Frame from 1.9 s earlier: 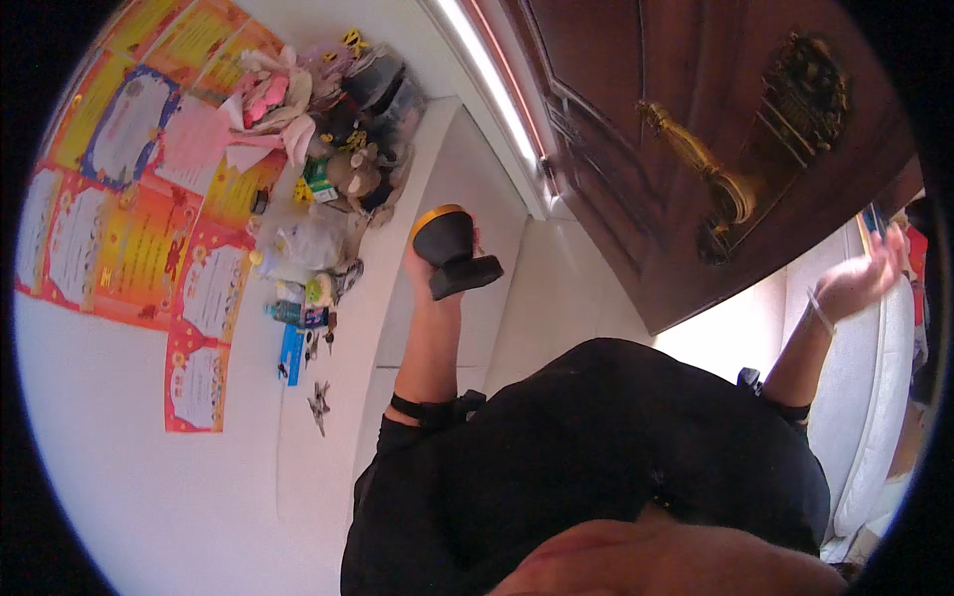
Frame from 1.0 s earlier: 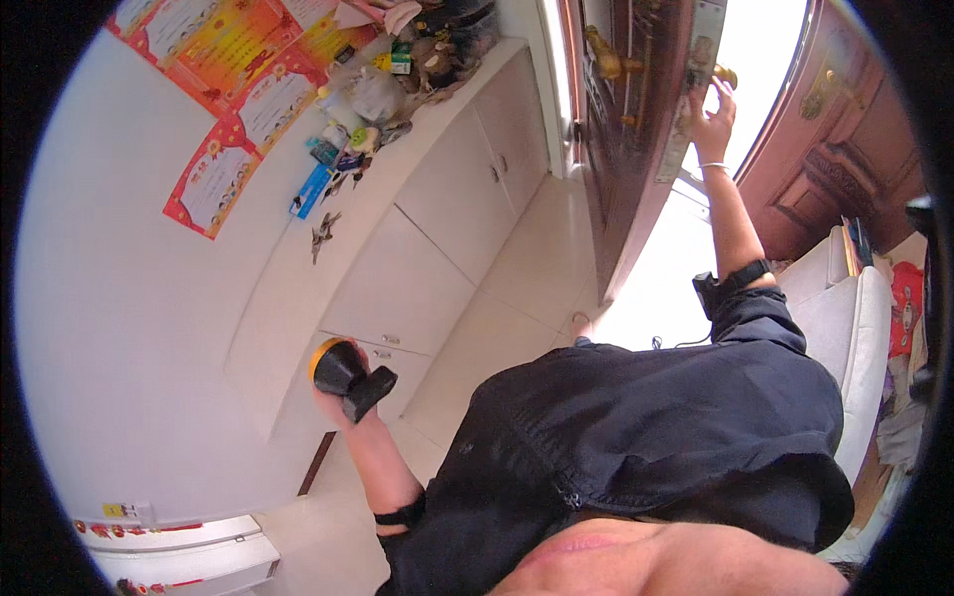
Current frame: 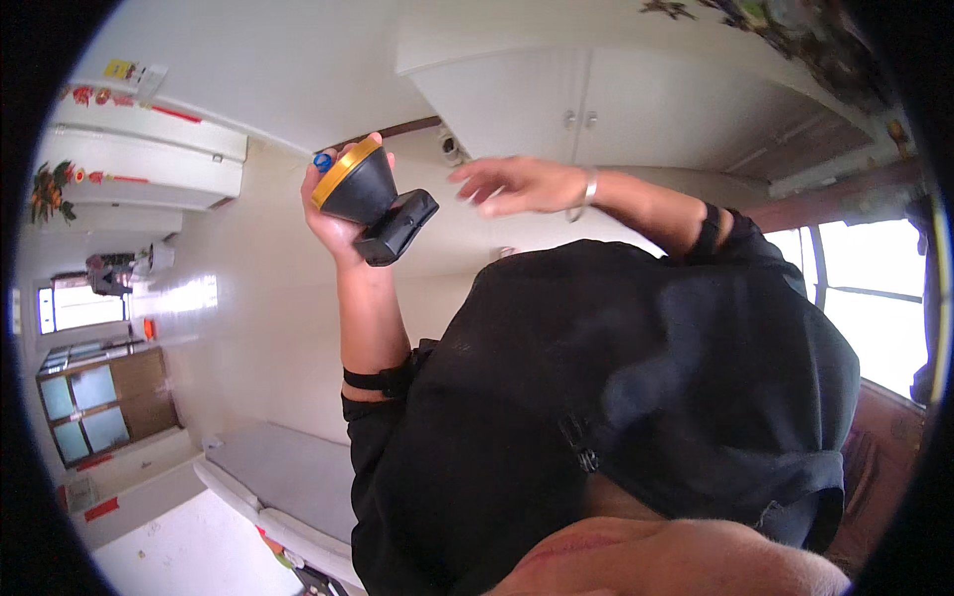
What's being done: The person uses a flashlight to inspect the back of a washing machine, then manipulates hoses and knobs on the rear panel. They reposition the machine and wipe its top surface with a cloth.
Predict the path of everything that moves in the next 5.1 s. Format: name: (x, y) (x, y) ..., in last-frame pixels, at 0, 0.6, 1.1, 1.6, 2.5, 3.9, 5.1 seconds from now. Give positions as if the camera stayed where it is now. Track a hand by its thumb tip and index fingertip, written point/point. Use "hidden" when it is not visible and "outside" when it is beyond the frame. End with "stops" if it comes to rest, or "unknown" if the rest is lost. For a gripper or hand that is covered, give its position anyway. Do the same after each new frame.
black flashlight with gold rim: (368, 198) (249, 242) (187, 291) (160, 288) (143, 296) (127, 305) (108, 302)
small blue inlet filter: (322, 161) (230, 264) (172, 303) (149, 298) (137, 313) hidden hidden
left hand: (311, 170)/(340, 153) (228, 268)/(234, 261) (169, 306)/(175, 301) (148, 300)/(151, 297) (136, 316)/(138, 313) (133, 306)/(136, 304) (111, 314)/(111, 313)
right hand: (485, 210)/(459, 177) (265, 258)/(248, 219) (190, 287)/(195, 279) (162, 280)/(164, 277) (139, 290)/(144, 294) (125, 304)/(129, 302) (106, 299)/(109, 299)

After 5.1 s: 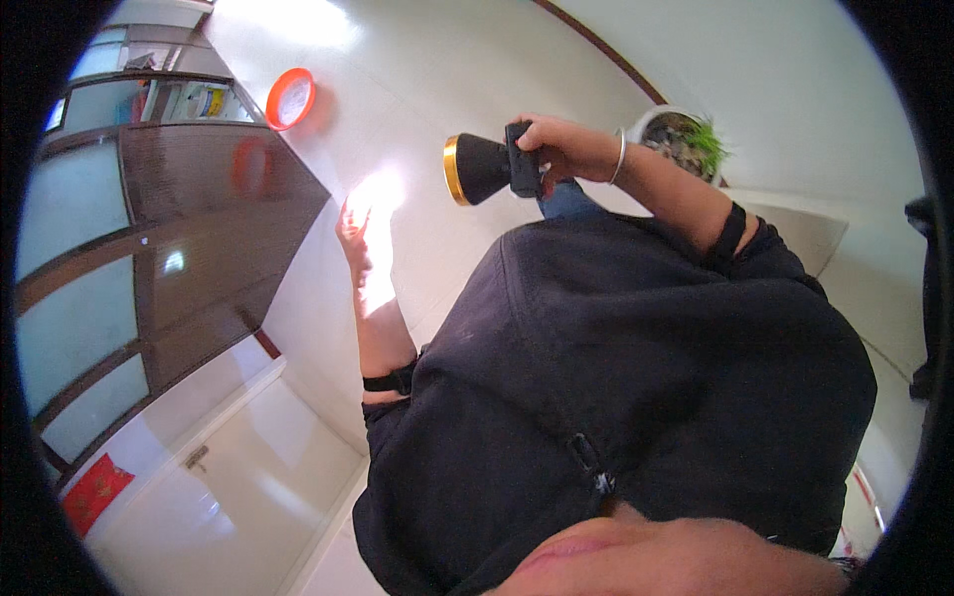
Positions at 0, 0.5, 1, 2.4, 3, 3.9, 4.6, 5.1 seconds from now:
black flashlight with gold rim: (489, 167) (321, 49) (287, 22) (162, 75) (117, 147) (126, 249) (141, 283) (143, 286)
left hand: (377, 203)/(375, 186) (259, 111)/(252, 101) (240, 75)/(246, 68) (155, 122)/(156, 124) (127, 186)/(127, 187) (128, 260)/(130, 262) (134, 311)/(138, 315) (136, 320)/(141, 325)
right hand: (524, 142)/(507, 143) (333, 21)/(336, 30) (294, 2)/(300, 13) (159, 68)/(165, 72) (112, 142)/(116, 147) (122, 251)/(129, 249) (138, 283)/(147, 282) (140, 287)/(147, 288)

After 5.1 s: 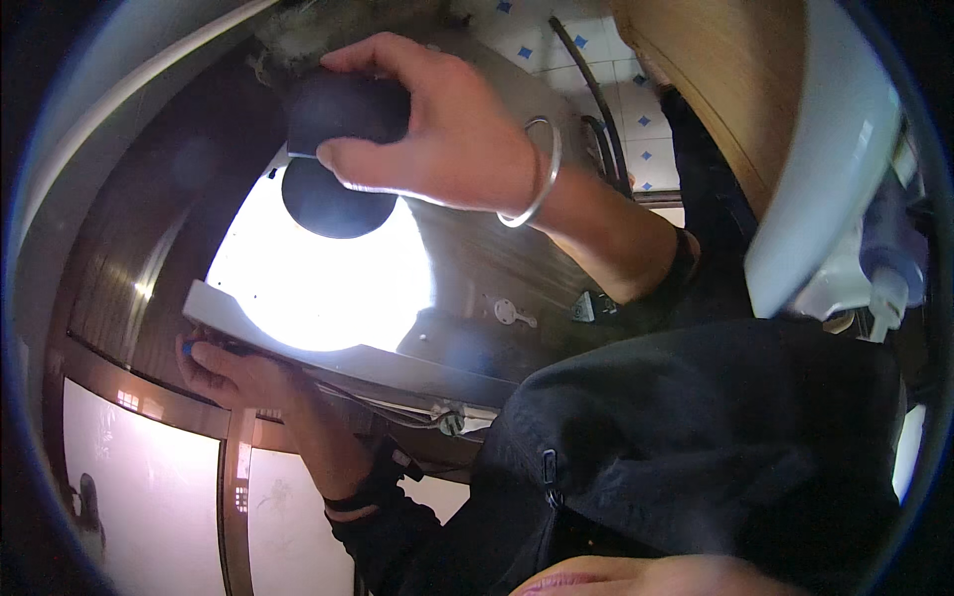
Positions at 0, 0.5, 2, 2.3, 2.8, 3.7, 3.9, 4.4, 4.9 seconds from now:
black flashlight with gold rim: (343, 152) (338, 175) (330, 176) (312, 148) stops
small blue inlet filter: (188, 347) (190, 346) (244, 360) stops
left hand: (201, 356)/(197, 335) (224, 332)/(194, 340) (220, 342)/(212, 313) (295, 285)/(283, 272) (258, 289)/(251, 293) (278, 313)/(260, 308) (273, 311)/(252, 305) (262, 314)/(247, 314) (234, 281)/(231, 250)
right hand: (333, 164)/(342, 71) (337, 197)/(338, 106) (317, 173)/(329, 102) (299, 162)/(309, 80) (288, 161)/(305, 77) (287, 155)/(309, 78) stops

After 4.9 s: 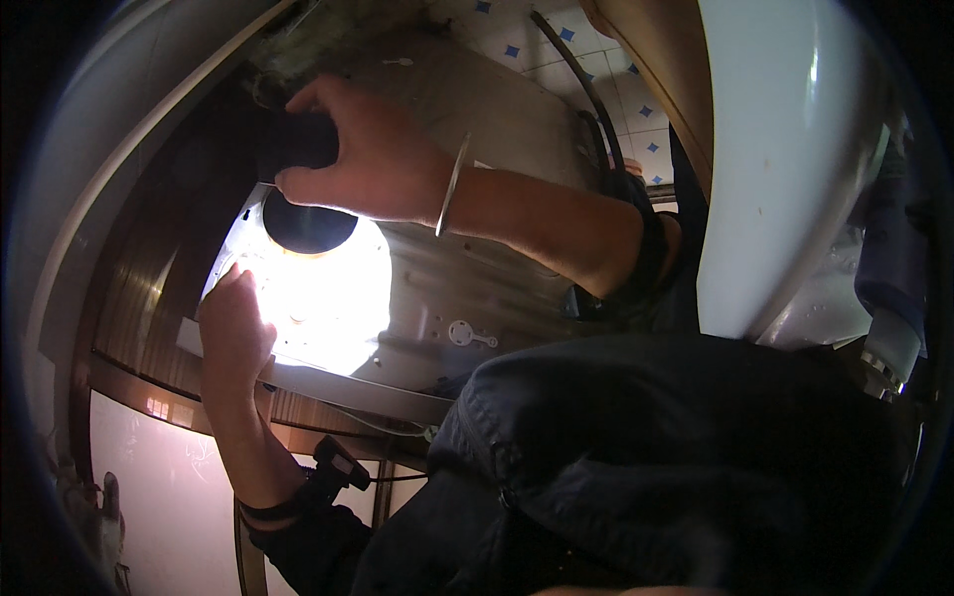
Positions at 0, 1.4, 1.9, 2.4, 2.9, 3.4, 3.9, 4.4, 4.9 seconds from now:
black flashlight with gold rim: (304, 179) (203, 299) (190, 310) (183, 317) (181, 319) stops
left hand: (254, 299)/(249, 270) (218, 291)/(163, 250) (221, 303)/(150, 268) (223, 318)/(144, 283) (226, 319)/(144, 285) (222, 303)/(138, 288) (208, 311)/(139, 286) stops
right hand: (291, 185)/(308, 110) (323, 276)/(328, 269) (329, 289)/(333, 282) (327, 293)/(330, 284) (324, 282)/(333, 276) (334, 283)/(349, 271) (338, 287)/(342, 278) (325, 287)/(330, 277) (332, 293)/(341, 281)

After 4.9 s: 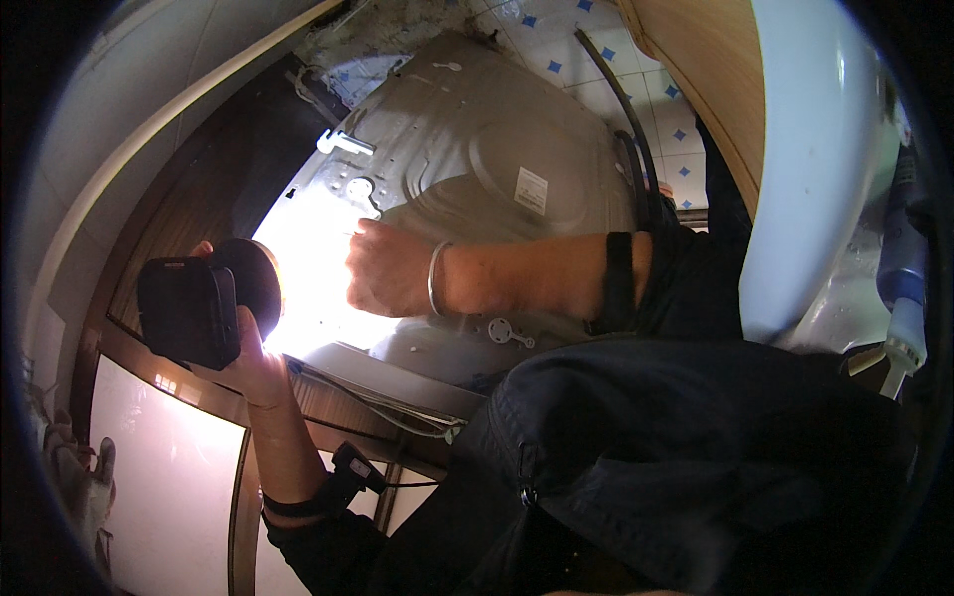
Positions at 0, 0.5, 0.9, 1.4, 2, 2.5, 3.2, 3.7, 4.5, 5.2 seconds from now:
black flashlight with gold rim: (209, 302) (211, 301) (211, 300) (212, 302) (211, 302) (210, 302) (214, 300) (212, 300) (212, 298) (197, 438)
small blue inlet filter: (295, 367) (295, 367) (295, 367) (295, 367) (295, 367) (295, 367) (295, 367) (295, 367) (295, 367) (348, 267)
left hand: (241, 298)/(175, 265) (206, 312)/(180, 271) (192, 301)/(178, 272) (166, 322)/(177, 250) (196, 324)/(177, 271) (202, 309)/(168, 277) (220, 295)/(183, 265) (248, 304)/(197, 267) (205, 323)/(192, 287) (190, 464)/(168, 405)
right hand: (367, 293)/(376, 282) (341, 238)/(336, 229) (377, 287)/(390, 276) (372, 288)/(370, 278) (350, 281)/(361, 265) (358, 277)/(355, 265) (348, 280)/(342, 269) (352, 204)/(346, 199) (376, 366)/(374, 356) (321, 389)/(312, 367)

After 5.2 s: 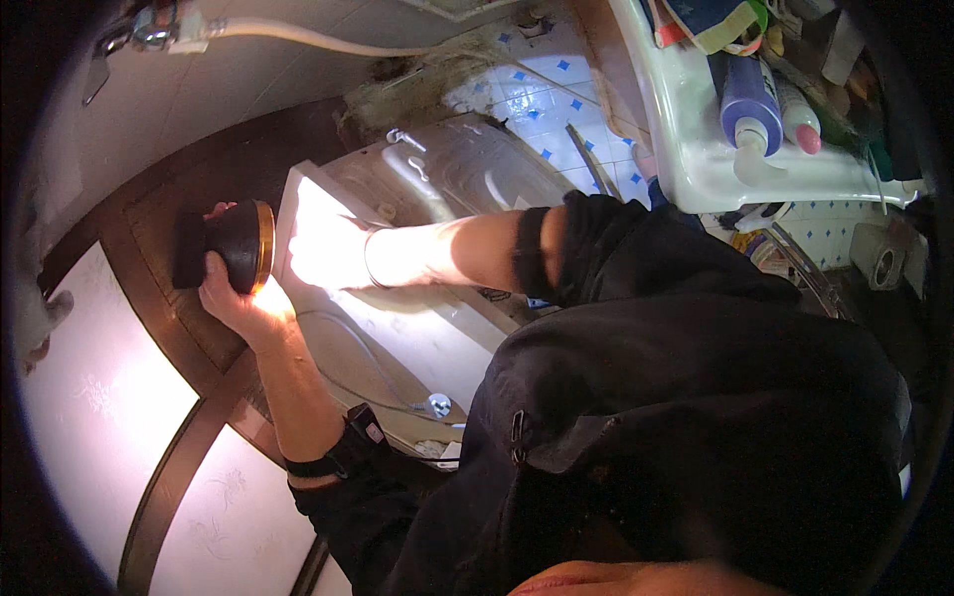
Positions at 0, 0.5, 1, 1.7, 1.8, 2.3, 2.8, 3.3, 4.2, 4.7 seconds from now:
black flashlight with gold rim: (227, 247) (263, 170) (292, 177) (293, 172) (292, 172) (294, 170) (291, 174) (291, 174) (297, 166) (282, 180)
small blue inlet filter: (402, 198) (451, 164) (423, 169) (389, 225) (388, 228) (394, 216) hidden hidden (390, 213) (390, 213)
left hand: (207, 258)/(219, 210) (276, 168)/(251, 164) (314, 183)/(283, 162) (300, 174)/(288, 144) (299, 175)/(288, 143) (303, 174)/(287, 144) (307, 179)/(279, 148) (305, 177)/(279, 146) (304, 176)/(289, 144) (301, 190)/(267, 163)
right hand: (343, 289)/(341, 269) (447, 174)/(439, 152) (426, 168)/(428, 169) (401, 234)/(394, 223) (399, 238)/(391, 224) (400, 224)/(400, 216) (397, 216)/(402, 213) (395, 217)/(395, 211) (409, 159)/(409, 159) (449, 159)/(452, 158)

